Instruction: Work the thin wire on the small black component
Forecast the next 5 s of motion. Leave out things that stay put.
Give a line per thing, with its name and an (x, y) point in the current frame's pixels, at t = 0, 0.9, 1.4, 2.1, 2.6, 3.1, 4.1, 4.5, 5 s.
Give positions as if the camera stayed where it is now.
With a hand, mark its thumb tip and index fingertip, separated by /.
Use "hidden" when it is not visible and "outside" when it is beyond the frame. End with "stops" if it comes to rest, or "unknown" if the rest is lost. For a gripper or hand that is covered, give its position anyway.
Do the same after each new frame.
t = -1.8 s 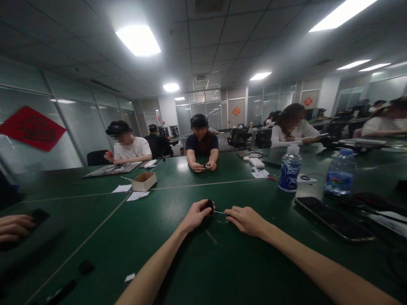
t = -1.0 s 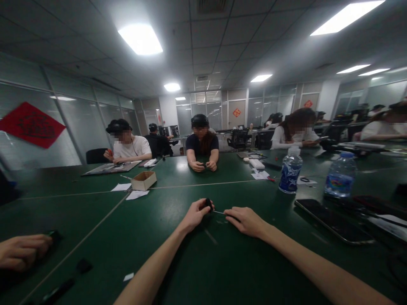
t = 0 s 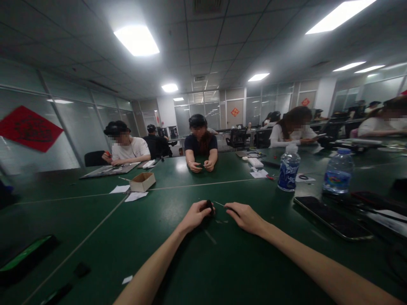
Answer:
left hand: (214, 209)/(216, 207) (212, 206)/(213, 200) (213, 208)/(213, 201) (213, 210)/(215, 204) (212, 209)/(213, 202) (215, 211)/(216, 206) (212, 211)/(213, 199) (212, 210)/(214, 203) (212, 203)/(215, 207)
right hand: (228, 211)/(223, 207) (226, 218)/(223, 215) (227, 217)/(223, 215) (228, 211)/(223, 208) (226, 218)/(223, 216) (227, 212)/(223, 211) stops

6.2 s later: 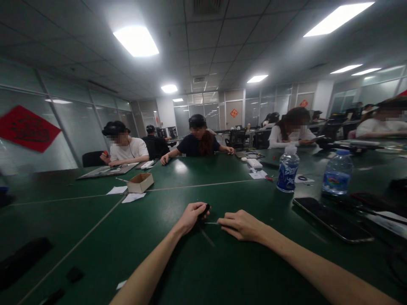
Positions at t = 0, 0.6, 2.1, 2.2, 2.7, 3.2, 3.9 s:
thin metal tool with black handle: (218, 224) (222, 211) (223, 211) (223, 211) (223, 215) stops
left hand: (208, 204)/(211, 208) (209, 204)/(212, 207) (212, 207)/(214, 207) (211, 206)/(214, 207) (212, 208)/(215, 209) (214, 211)/(215, 214) (206, 200)/(208, 202)
right hand: (225, 227)/(219, 224) (225, 217)/(220, 211) (224, 216)/(222, 213) (225, 216)/(222, 214) (224, 219)/(222, 216) stops

